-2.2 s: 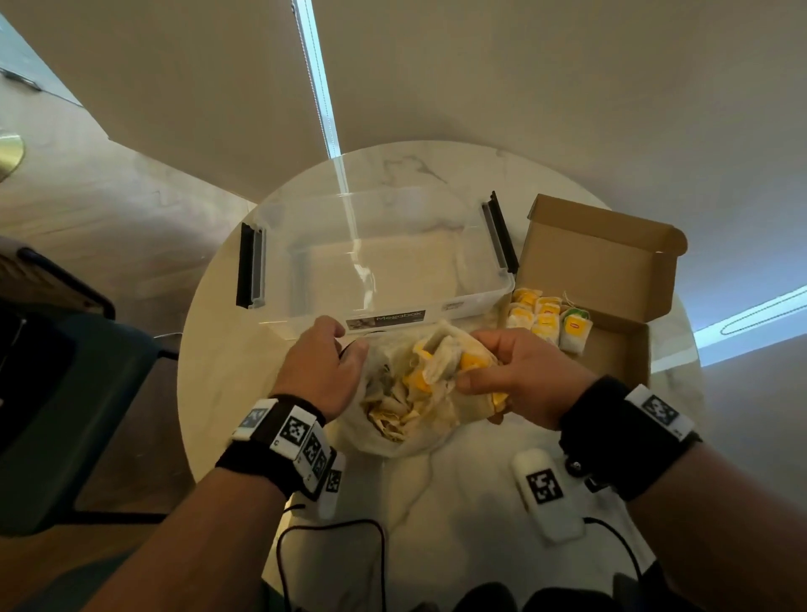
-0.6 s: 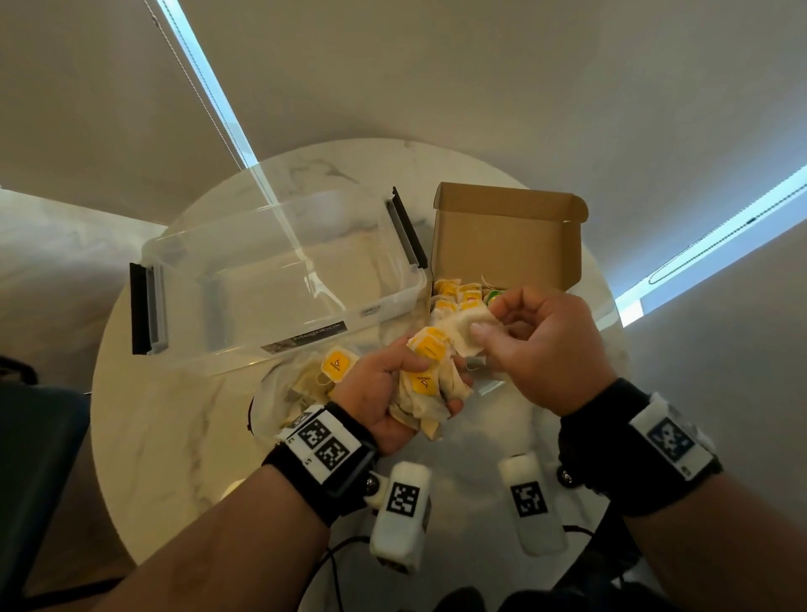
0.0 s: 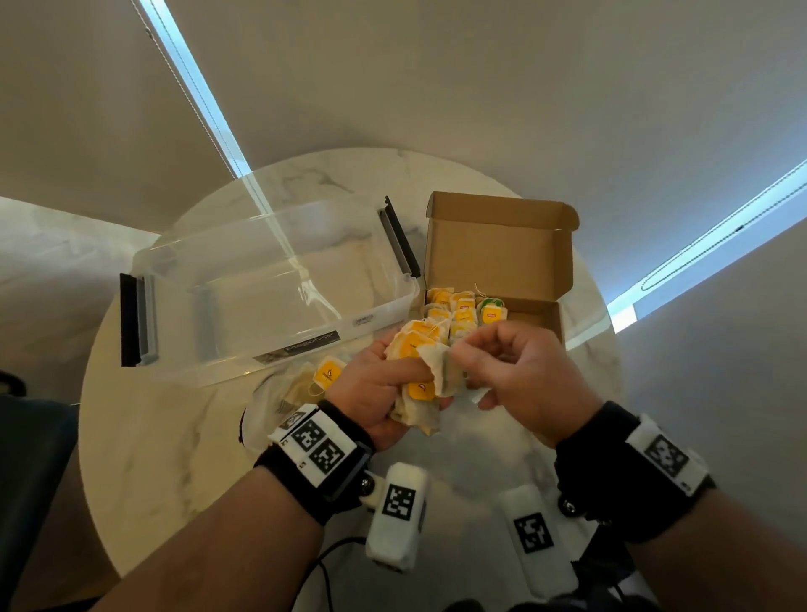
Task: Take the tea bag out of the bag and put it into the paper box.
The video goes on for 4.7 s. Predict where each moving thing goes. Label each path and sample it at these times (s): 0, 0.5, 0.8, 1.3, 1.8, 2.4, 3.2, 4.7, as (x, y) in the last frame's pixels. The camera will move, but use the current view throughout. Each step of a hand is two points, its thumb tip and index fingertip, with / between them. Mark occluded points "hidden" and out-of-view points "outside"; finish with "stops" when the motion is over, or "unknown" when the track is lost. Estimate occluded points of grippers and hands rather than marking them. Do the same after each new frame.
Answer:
bunch of yellow-tagged tea bags: (417, 372) (410, 379) (425, 375) (428, 361) (425, 359) (433, 369) (425, 372) (443, 368)
yellow-tagged tea bag: (444, 367) (548, 328) (498, 322) (496, 328) (476, 351) (468, 358) (495, 334) (498, 327)
left hand: (441, 371)/(442, 336) (431, 365)/(432, 352) (441, 360)/(448, 357) (442, 336)/(459, 339) (436, 336)/(456, 331) (462, 354)/(468, 338) (434, 349)/(440, 354) (452, 360)/(468, 346)
right hand: (450, 353)/(456, 355) (542, 334)/(549, 332) (486, 333)/(503, 330) (491, 311)/(513, 323) (483, 354)/(484, 351) (483, 357)/(482, 350) (491, 338)/(506, 340) (471, 363)/(476, 363)

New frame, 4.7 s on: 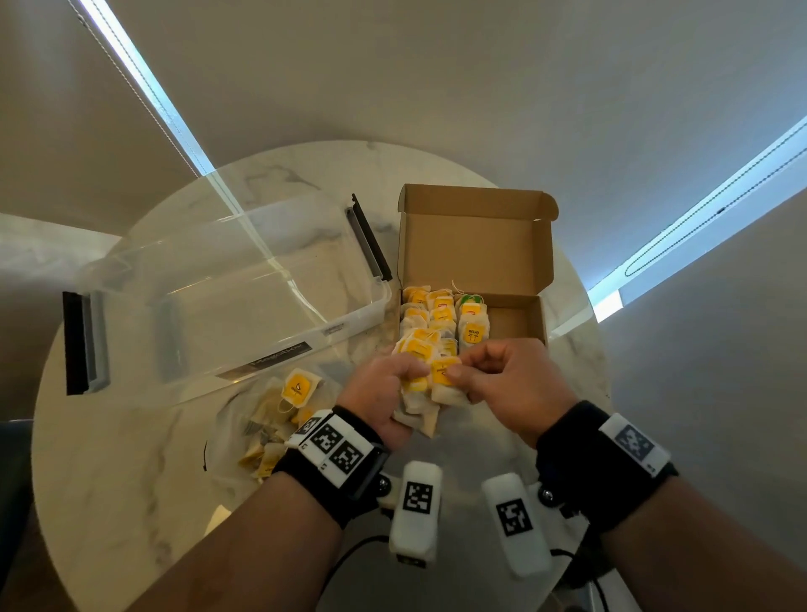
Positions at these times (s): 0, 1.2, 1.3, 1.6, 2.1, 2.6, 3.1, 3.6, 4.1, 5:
bunch of yellow-tagged tea bags: (419, 376) (410, 373) (403, 375) (403, 379) (403, 378) (420, 392) (425, 391) (416, 374) stops
yellow-tagged tea bag: (446, 380) (422, 372) (463, 343) (472, 354) stops
yellow-tagged tea bag: hidden hidden hidden hidden hidden (428, 350) (455, 364) (525, 306) (495, 316) (502, 309)
yellow-tagged tea bag: hidden hidden hidden hidden hidden hidden hidden (428, 363) (430, 364) (501, 345)
left hand: (427, 368)/(444, 351) (405, 339)/(431, 351) (394, 344)/(417, 352) (391, 348)/(413, 354) (391, 346)/(414, 355) (414, 340)/(447, 345) (438, 341)/(457, 349) (421, 353)/(429, 349) (422, 355)/(424, 353) (418, 351)/(437, 357)
right hand: (446, 371)/(451, 370) (422, 372)/(432, 369) (470, 337)/(476, 336) (473, 354)/(472, 348) (462, 371)/(488, 351) (410, 365)/(429, 345) (463, 356)/(466, 350) (530, 298)/(535, 295) (508, 306)/(505, 305) (498, 344)/(511, 347)

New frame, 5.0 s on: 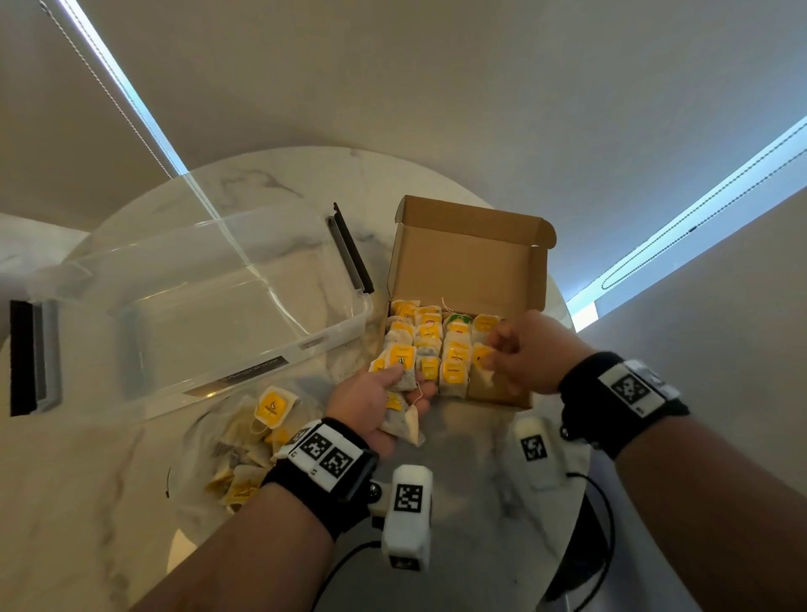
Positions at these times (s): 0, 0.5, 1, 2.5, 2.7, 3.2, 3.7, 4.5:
bunch of yellow-tagged tea bags: (398, 389) (397, 388) (404, 391) (402, 411) (396, 389) (396, 388) (395, 390) (394, 360)
yellow-tagged tea bag: (484, 361) (486, 330) hidden hidden hidden hidden hidden hidden
yellow-tagged tea bag: (402, 365) (403, 365) (435, 356) (485, 334) (485, 334) (485, 334) hidden hidden
yellow-tagged tea bag: hidden hidden hidden (398, 390) (444, 356) (490, 369) (485, 354) (493, 345)
yellow-tagged tea bag: hidden hidden hidden hidden (404, 425) (401, 427) (400, 428) (456, 388)
left hand: (400, 366)/(419, 373) (402, 365)/(416, 365) (408, 351)/(430, 357) (405, 347)/(442, 353) (401, 359)/(419, 366) (396, 362)/(421, 373) (391, 360)/(419, 371) (381, 336)/(412, 340)
right hand: (481, 360)/(495, 362) (483, 323)/(509, 332) (442, 355)/(455, 360) (390, 393)/(405, 393) (450, 356)/(460, 358) (490, 364)/(493, 360) (488, 352)/(504, 351) (458, 391)/(467, 390)

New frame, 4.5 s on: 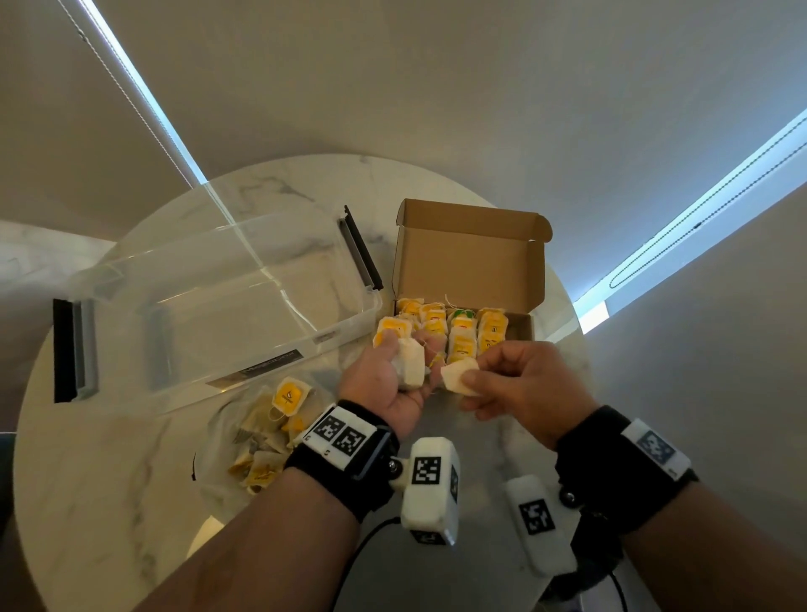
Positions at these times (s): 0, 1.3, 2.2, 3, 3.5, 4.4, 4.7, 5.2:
bunch of yellow-tagged tea bags: (402, 352) (368, 357) (449, 323) (403, 308) (416, 318) (422, 336) (426, 346) (445, 364)
yellow-tagged tea bag: (460, 376) (513, 361) (496, 342) (433, 349) (439, 375) (448, 385) (444, 396) (473, 407)
left hand: (390, 330)/(419, 333) (384, 333)/(394, 342) (497, 340)/(470, 323) (434, 330)/(421, 315) (444, 351)/(436, 340) (448, 363)/(438, 356) (443, 390)/(433, 369) (465, 385)/(460, 383)
right hand: (462, 379)/(471, 378) (523, 360)/(516, 349) (487, 378)/(502, 362) (473, 395)/(467, 384) (484, 308)/(404, 376) (441, 400)/(467, 350) (442, 408)/(464, 362) (473, 410)/(474, 410)

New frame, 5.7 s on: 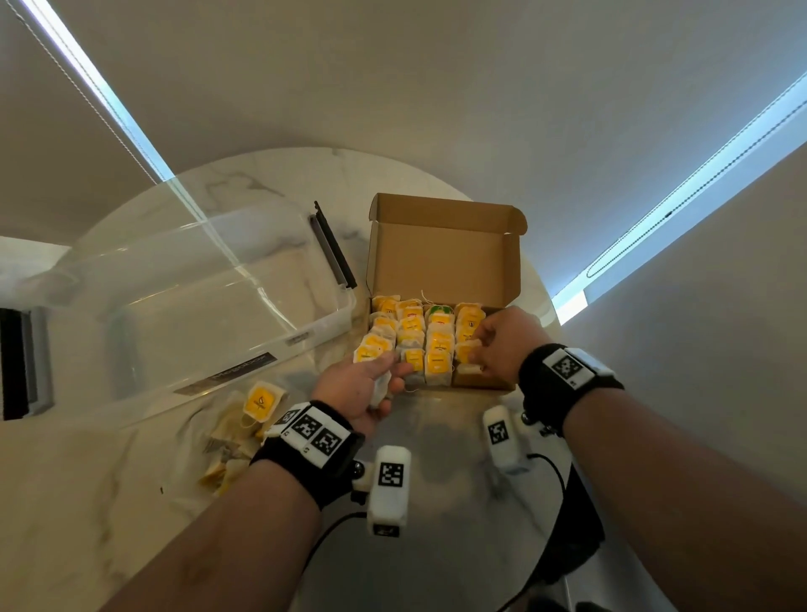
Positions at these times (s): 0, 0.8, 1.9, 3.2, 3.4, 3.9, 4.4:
bunch of yellow-tagged tea bags: (375, 360) (414, 368) (369, 373) (410, 373) (409, 363) (376, 366) (375, 371)
yellow-tagged tea bag: hidden (436, 346) (468, 364) (467, 368) (467, 368) hidden hidden
yellow-tagged tea bag: hidden hidden hidden (420, 353) (437, 333) (472, 356) (469, 366)
yellow-tagged tea bag: hidden hidden hidden hidden (415, 351) (377, 356) (377, 361)
left hand: (393, 353)/(396, 356) (432, 367)/(445, 367) (379, 358)/(392, 360) (429, 366)/(436, 356) (413, 351)/(429, 352) (377, 358)/(391, 352) (375, 361)/(390, 355)
right hand: (469, 356)/(475, 351) (434, 344)/(434, 357) (476, 352)/(485, 361) (420, 346)/(421, 342) (444, 328)/(447, 331) (482, 338)/(482, 338) (470, 366)/(479, 348)

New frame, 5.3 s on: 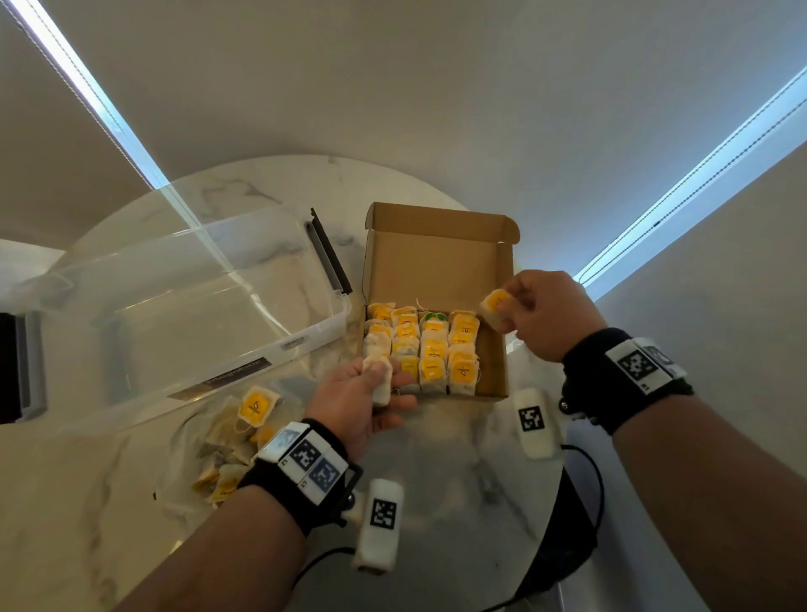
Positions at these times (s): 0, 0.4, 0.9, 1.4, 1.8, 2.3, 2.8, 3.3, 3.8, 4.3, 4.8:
yellow-tagged tea bag: (497, 309) (482, 333) (480, 327) (480, 326) hidden hidden hidden hidden hidden hidden hidden
yellow-tagged tea bag: (378, 380) (371, 386) (370, 384) (369, 386) (388, 377) (456, 364) (457, 381) (489, 342) (484, 339) (477, 345) (468, 353)
clear plastic bag of tea bags: (224, 450) (224, 450) (224, 450) (224, 450) (224, 450) (224, 450) (224, 450) (224, 450) (224, 450) (227, 463) (229, 473)
left hand: (385, 362)/(401, 365) (375, 371)/(391, 373) (372, 368)/(388, 371) (370, 370)/(387, 372) (396, 387)/(407, 356) (438, 400)/(413, 337) (456, 372)/(443, 345) (409, 397)/(414, 393) (408, 395)/(414, 394) (328, 406)/(324, 408) (187, 440)/(258, 459)
right hand: (497, 300)/(501, 300) (488, 328)/(482, 323) (483, 323)/(492, 328) (483, 321)/(495, 331) (429, 337)/(446, 334) (442, 353)/(456, 354) (460, 361)/(462, 351) (485, 341)/(487, 340) (489, 329)/(501, 336) (430, 365)/(465, 376) (262, 403)/(273, 416)

